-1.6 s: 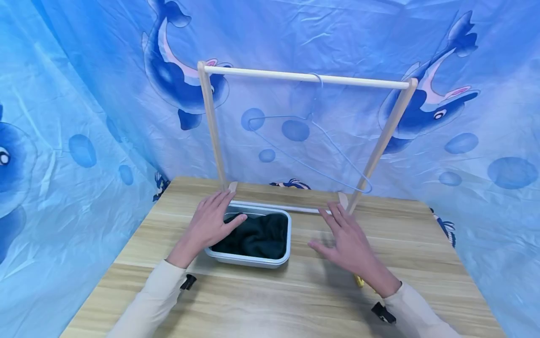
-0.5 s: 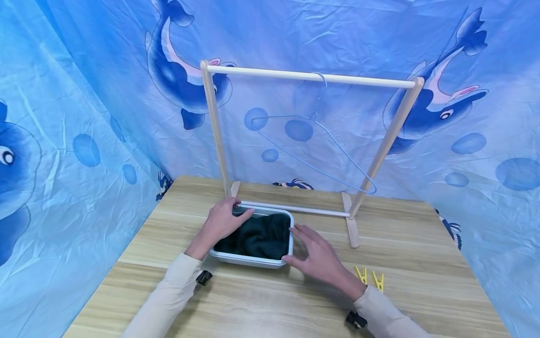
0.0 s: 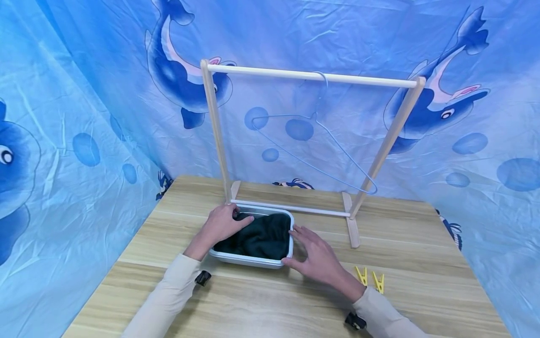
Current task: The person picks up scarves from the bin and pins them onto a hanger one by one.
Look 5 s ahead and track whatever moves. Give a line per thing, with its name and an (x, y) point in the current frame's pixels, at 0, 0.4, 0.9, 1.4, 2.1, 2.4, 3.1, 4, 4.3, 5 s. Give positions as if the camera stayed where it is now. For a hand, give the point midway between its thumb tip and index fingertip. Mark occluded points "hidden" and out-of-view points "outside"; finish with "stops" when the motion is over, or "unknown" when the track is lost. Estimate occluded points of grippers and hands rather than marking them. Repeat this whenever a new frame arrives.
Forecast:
dark green scarf: (256, 236) (256, 236) (256, 236) (257, 235) (257, 234) (256, 233) (255, 230) (254, 226) (253, 223) (250, 216)
left hand: (240, 217) (237, 224) (236, 226) (235, 223) (236, 216) (236, 215) (233, 207) (231, 197) (229, 195) (223, 193)

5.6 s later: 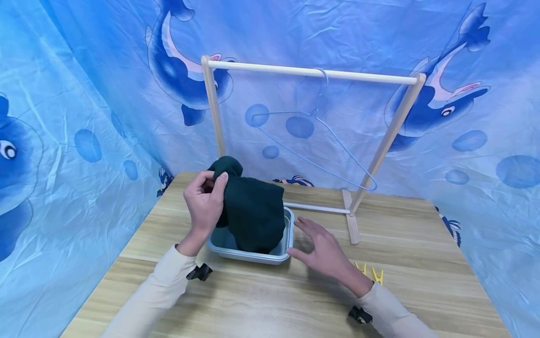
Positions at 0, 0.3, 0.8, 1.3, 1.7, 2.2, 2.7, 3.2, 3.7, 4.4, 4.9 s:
dark green scarf: (251, 207) (252, 207) (254, 206) (258, 208) (260, 211) (260, 213) (257, 213) (257, 212) (259, 210) (261, 210) (264, 213)
light blue wire hanger: (314, 128) (314, 128) (314, 128) (314, 128) (314, 128) (314, 128) (316, 129) (321, 123) (327, 118) (326, 123) (313, 148)
left hand: (217, 178) (217, 174) (220, 172) (224, 175) (228, 178) (228, 180) (225, 180) (224, 180) (227, 180) (229, 178) (232, 181)
right hand: (287, 237) (295, 227) (311, 201) (340, 157) (343, 146) (341, 147) (342, 147) (350, 139) (359, 135) (363, 140) (348, 165)

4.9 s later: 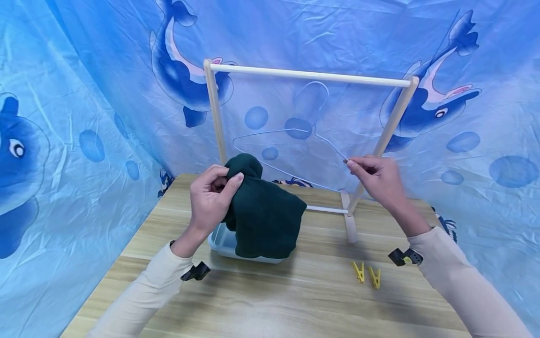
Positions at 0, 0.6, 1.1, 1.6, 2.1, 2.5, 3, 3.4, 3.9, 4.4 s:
dark green scarf: (264, 208) (272, 216) (276, 216) (279, 220) (281, 222) (281, 224) (277, 223) (273, 220) (273, 219) (272, 210)
light blue wire hanger: (311, 147) (291, 169) (285, 174) (280, 175) (279, 174) (275, 176) (272, 178) (268, 180) (268, 181) (272, 178)
left hand: (232, 178) (239, 175) (242, 167) (249, 168) (251, 168) (252, 170) (251, 170) (249, 168) (251, 166) (239, 160)
right hand: (344, 163) (325, 184) (316, 188) (313, 189) (312, 191) (312, 194) (308, 197) stops

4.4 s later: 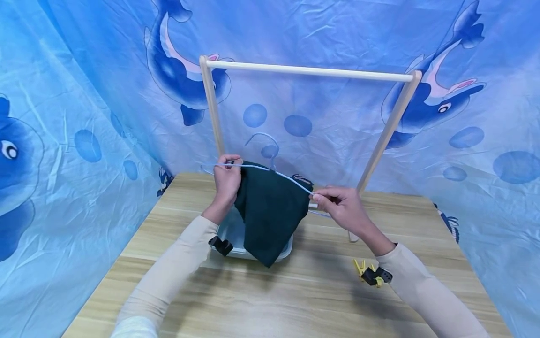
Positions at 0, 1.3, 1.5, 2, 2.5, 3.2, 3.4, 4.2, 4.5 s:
dark green scarf: (271, 209) (275, 221) (275, 221) (276, 223) (276, 224) (274, 215) (275, 212) (280, 217) (281, 219)
left hand: (237, 159) (255, 184) (255, 185) (251, 184) (248, 188) (248, 179) (245, 174) (256, 182) (256, 186)

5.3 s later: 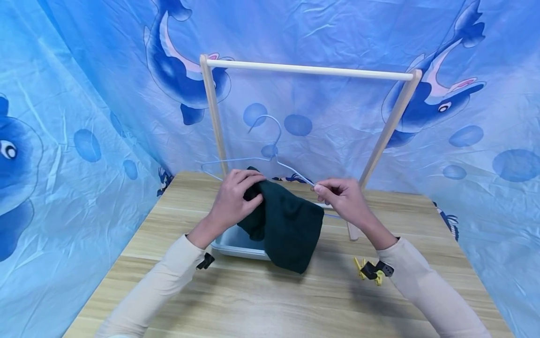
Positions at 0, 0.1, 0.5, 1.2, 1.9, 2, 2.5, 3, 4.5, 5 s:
dark green scarf: (284, 220) (283, 220) (283, 220) (276, 221) (277, 219) (276, 219) (277, 218) (277, 216) (273, 213) (274, 218)
left hand: (259, 186) (255, 183) (250, 188) (254, 182) (255, 187) (257, 190) (266, 202) (267, 186) (239, 173) (241, 182)
right hand: (311, 190) (312, 189) (311, 188) (315, 187) (318, 182) (317, 180) (315, 178) (313, 181) (317, 180) (318, 181)

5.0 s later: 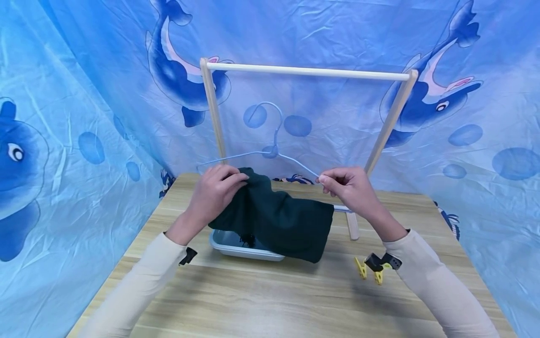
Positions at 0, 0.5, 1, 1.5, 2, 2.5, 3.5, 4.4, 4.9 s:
left hand: (241, 182) (223, 183) (218, 193) (219, 201) (226, 191) (228, 184) (217, 181) (287, 203) (291, 199)

